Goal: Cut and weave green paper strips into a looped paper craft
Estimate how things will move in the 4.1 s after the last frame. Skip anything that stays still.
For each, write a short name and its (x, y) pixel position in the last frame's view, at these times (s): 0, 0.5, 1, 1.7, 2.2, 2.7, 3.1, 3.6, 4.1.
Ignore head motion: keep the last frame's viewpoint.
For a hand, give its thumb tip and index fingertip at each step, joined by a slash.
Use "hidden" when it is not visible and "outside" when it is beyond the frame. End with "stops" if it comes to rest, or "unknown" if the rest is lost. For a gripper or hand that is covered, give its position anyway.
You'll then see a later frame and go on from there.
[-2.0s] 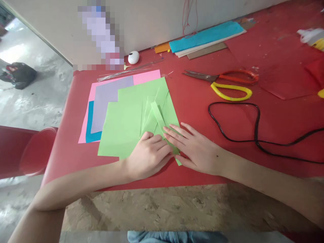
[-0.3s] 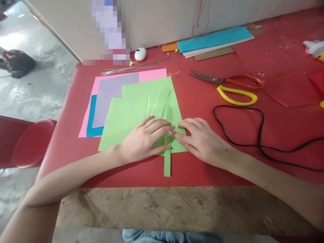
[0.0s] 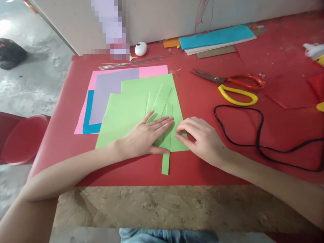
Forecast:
left hand: (171, 155)/(176, 124) (172, 170)/(174, 123) (171, 169)/(175, 123) (172, 169)/(174, 124) (173, 170)/(175, 124) (171, 172)/(174, 124) (171, 171)/(174, 124) (171, 168)/(174, 125) unknown
right hand: (177, 133)/(177, 133) (174, 124)/(177, 131) (174, 132)/(179, 139) (174, 138)/(179, 147) (173, 152)/(180, 163) (171, 161)/(180, 174) (174, 143)/(181, 152) (171, 171)/(177, 184) (174, 149)/(179, 159)

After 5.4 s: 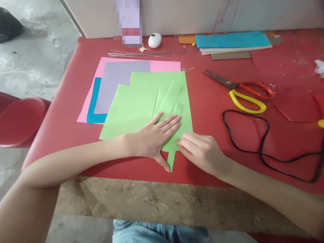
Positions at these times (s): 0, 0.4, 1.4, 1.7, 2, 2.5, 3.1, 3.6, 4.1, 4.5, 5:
green paper strip: (174, 139) (174, 139) (167, 123) (145, 138) (146, 110) (130, 82) (131, 74) (142, 84) (132, 76) (138, 75) (143, 85)
red and yellow handled scissors: (235, 87) (235, 87) (235, 87) (235, 87) (235, 87) (249, 75) (207, 125) (206, 126) (203, 133) (201, 134) (199, 136)
left hand: (175, 166)/(182, 123) (175, 169)/(181, 121) (161, 107)/(188, 106) (174, 133)/(198, 123) (175, 111)/(178, 118) (156, 76)/(174, 99) (129, 61)/(144, 76) (162, 93)/(156, 107) (161, 99)/(158, 103) (161, 97)/(159, 101) (168, 111)/(167, 111)
right hand: (182, 141)/(185, 152) (186, 109)/(188, 117) (209, 96)/(212, 94) (201, 105)/(201, 106) (248, 99)/(240, 87) (247, 92)/(251, 74) (204, 147)/(188, 156) (205, 146)/(184, 147) (192, 137)/(188, 155) (187, 143)/(188, 158) (185, 142)/(183, 154)

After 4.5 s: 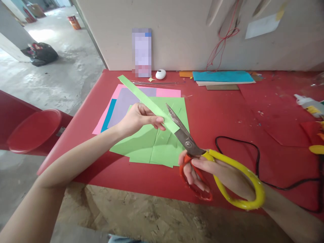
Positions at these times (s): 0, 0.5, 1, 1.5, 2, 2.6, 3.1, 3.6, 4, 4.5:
green paper strip: (149, 103) (152, 110) (155, 109) (156, 114) (157, 116) (159, 112) (161, 116) (160, 117) (156, 107) (145, 91)
red and yellow handled scissors: (196, 151) (195, 152) (192, 154) (192, 156) (193, 157) (193, 157) (193, 159) (195, 159) (191, 159) (222, 116)
left hand: (165, 119)/(163, 122) (170, 130)/(169, 130) (170, 129)/(168, 130) (168, 123)/(168, 138) (171, 129)/(172, 141) (164, 115)/(162, 126) (168, 120)/(166, 131) (167, 122)/(166, 132) (160, 106)/(160, 117) (144, 95)/(148, 98)
right hand: (185, 157)/(186, 172) (184, 156)/(182, 168) (183, 161)/(179, 171) (188, 170)/(179, 169) (182, 156)/(179, 172) (182, 160)/(183, 179) (184, 166)/(177, 170) (183, 158)/(183, 178) (181, 164)/(177, 178) (209, 121)/(226, 124)

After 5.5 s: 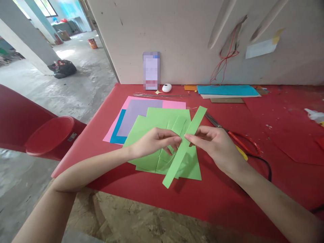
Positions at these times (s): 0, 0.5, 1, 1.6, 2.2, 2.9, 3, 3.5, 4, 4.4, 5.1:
green paper strip: (185, 144) (181, 140) (181, 139) (185, 144) (185, 149) (183, 137) (181, 137) (182, 137) (185, 145) (187, 154) (187, 151)
left hand: (183, 139)/(182, 146) (178, 141)/(171, 139) (183, 135)/(182, 143) (180, 149)/(179, 155) (181, 153)/(176, 161) (177, 140)/(183, 147) (177, 138)/(181, 141) (182, 137)/(169, 145) (186, 144)/(177, 157) (190, 157)/(179, 168) (186, 153)/(178, 162)
right hand: (182, 136)/(191, 144) (177, 141)/(186, 156) (182, 140)/(185, 139) (175, 149)/(174, 144) (244, 96)/(248, 103) (179, 140)/(181, 144) (180, 138)/(187, 148) (181, 141)/(190, 152) (181, 146)/(176, 153) (185, 156)/(183, 168) (183, 152)/(181, 160)

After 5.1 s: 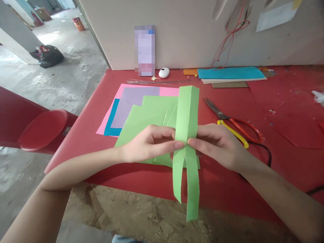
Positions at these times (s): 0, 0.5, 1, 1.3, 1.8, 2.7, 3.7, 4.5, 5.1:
green paper strip: (186, 142) (186, 146) (187, 143) (184, 148) (186, 150) (182, 156) (181, 158) (201, 157) (178, 149)
green paper strip: hidden hidden hidden hidden hidden hidden hidden (149, 160) (162, 147)
left hand: (186, 144)/(176, 154) (186, 148)/(175, 154) (184, 145)/(166, 154) (184, 142)/(169, 151) (185, 148)/(170, 155) (183, 143)/(165, 150) (182, 138)/(166, 146) (174, 127)/(162, 139) (171, 117)/(177, 121)
right hand: (182, 143)/(179, 151) (182, 147)/(179, 154) (184, 143)/(182, 154) (180, 144)/(182, 154) (185, 153)/(192, 162) (182, 150)/(191, 163) (179, 144)/(193, 156) (192, 122)/(212, 133) (169, 134)/(172, 142)

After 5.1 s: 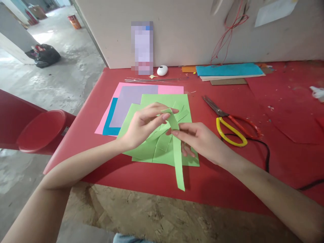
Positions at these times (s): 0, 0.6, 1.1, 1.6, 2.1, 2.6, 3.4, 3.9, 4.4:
green paper strip: (177, 147) (182, 142) (202, 157) (204, 141) (199, 141) (191, 139) (184, 126) (180, 131) (182, 125)
left hand: (169, 115)/(175, 119) (166, 127)/(193, 120) (179, 150)/(191, 145) (179, 143)/(188, 136) (181, 147)/(179, 135) (176, 132)/(175, 123) (176, 140)/(179, 100) (178, 142)/(193, 123) (178, 139)/(185, 115)
right hand: (167, 132)/(171, 141) (178, 126)/(171, 123) (178, 137)/(177, 142) (182, 126)/(171, 123) (180, 124)/(171, 116) (198, 137)/(186, 144) (185, 123)/(180, 114) (197, 116)/(184, 101) (191, 117)/(186, 113)

